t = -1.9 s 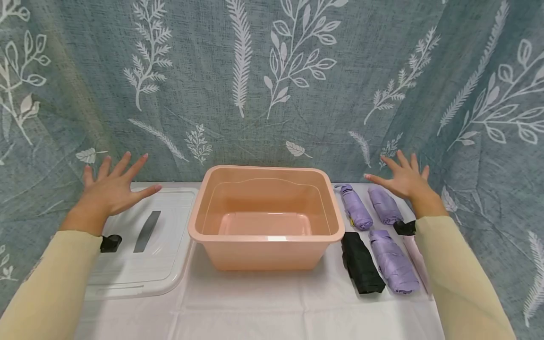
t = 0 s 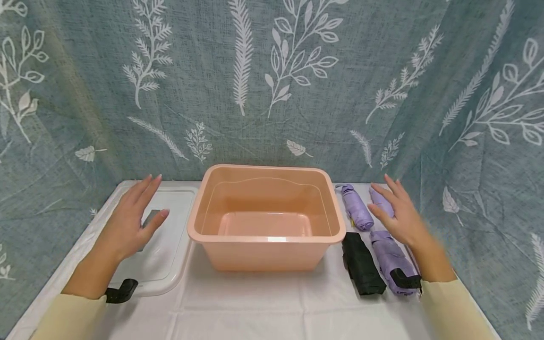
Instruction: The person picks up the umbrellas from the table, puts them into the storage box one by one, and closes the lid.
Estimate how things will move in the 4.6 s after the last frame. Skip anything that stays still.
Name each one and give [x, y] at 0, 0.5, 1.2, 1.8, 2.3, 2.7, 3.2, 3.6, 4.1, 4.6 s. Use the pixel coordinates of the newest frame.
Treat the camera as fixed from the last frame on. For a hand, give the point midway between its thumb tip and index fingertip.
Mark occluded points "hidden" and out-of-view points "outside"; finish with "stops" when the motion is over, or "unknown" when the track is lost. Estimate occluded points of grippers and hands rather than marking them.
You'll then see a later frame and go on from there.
left hand: [158, 193] [167, 201] [181, 201] [188, 197] [192, 195] stops
right hand: [357, 194] [353, 208] [346, 223] [346, 236] [343, 244] [341, 249] stops

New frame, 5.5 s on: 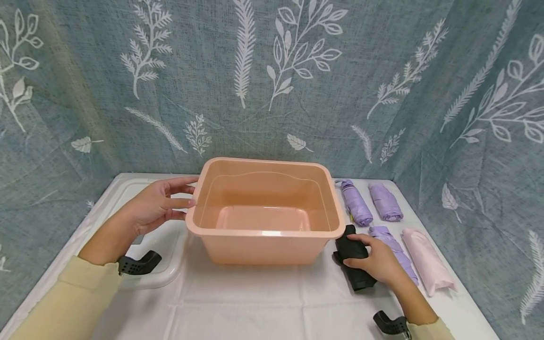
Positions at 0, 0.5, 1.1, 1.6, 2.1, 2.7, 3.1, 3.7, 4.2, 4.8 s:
black folded umbrella: [354, 258] [355, 256] [366, 234] [366, 210] [342, 191] [311, 176] [287, 178] [262, 191] [247, 200] [237, 210]
right hand: [332, 246] [335, 242] [346, 218] [346, 198] [322, 180] [295, 165] [271, 167] [244, 181] [230, 191] [220, 204]

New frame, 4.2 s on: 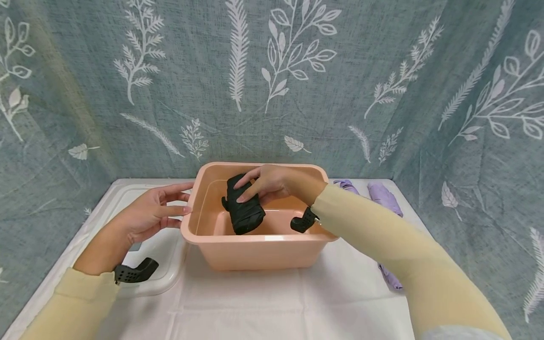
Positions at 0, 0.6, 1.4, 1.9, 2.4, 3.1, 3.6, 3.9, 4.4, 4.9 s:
black folded umbrella: [244, 204] [234, 214] [230, 224] [230, 225] [226, 226] stops
right hand: [227, 195] [217, 208] [215, 226] [216, 225] [216, 225] [217, 218] [229, 203] [244, 191] [281, 184] [328, 194]

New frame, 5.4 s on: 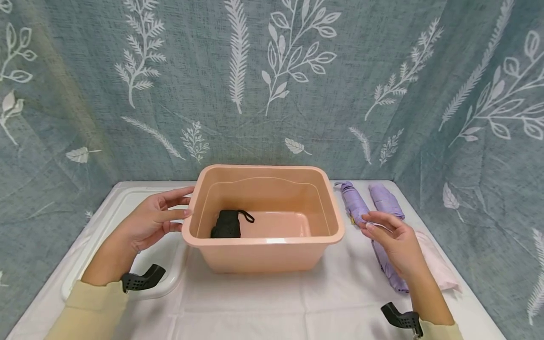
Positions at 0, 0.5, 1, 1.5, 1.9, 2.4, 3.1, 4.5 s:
large lavender folded umbrella: [393, 263] [393, 263] [393, 263] [393, 263] [393, 263] [393, 263] [390, 259] [382, 257]
right hand: [353, 219] [369, 234] [379, 239] [381, 246] [378, 246] [375, 245] [367, 247] [363, 245]

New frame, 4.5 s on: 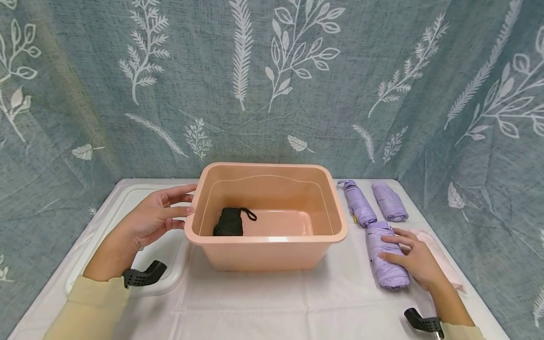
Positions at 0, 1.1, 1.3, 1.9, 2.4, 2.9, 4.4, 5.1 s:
large lavender folded umbrella: [387, 255] [384, 236] [383, 232] [373, 214] [352, 199] [324, 189] [267, 195] [256, 213]
right hand: [367, 243] [365, 227] [364, 223] [356, 203] [333, 187] [306, 178] [247, 187] [236, 207]

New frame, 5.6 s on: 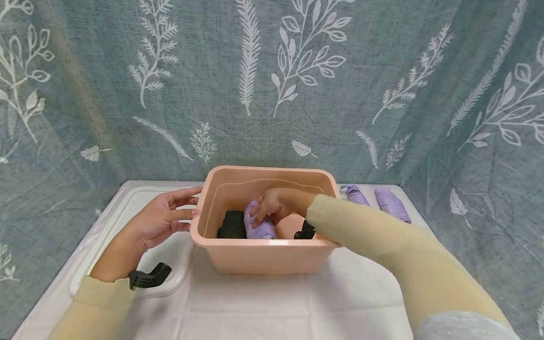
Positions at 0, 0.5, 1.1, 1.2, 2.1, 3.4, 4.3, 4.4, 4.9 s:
right hand: [244, 220] [245, 228] [243, 228] [242, 228] [239, 223] [299, 187] [361, 199] [365, 202] [387, 216]

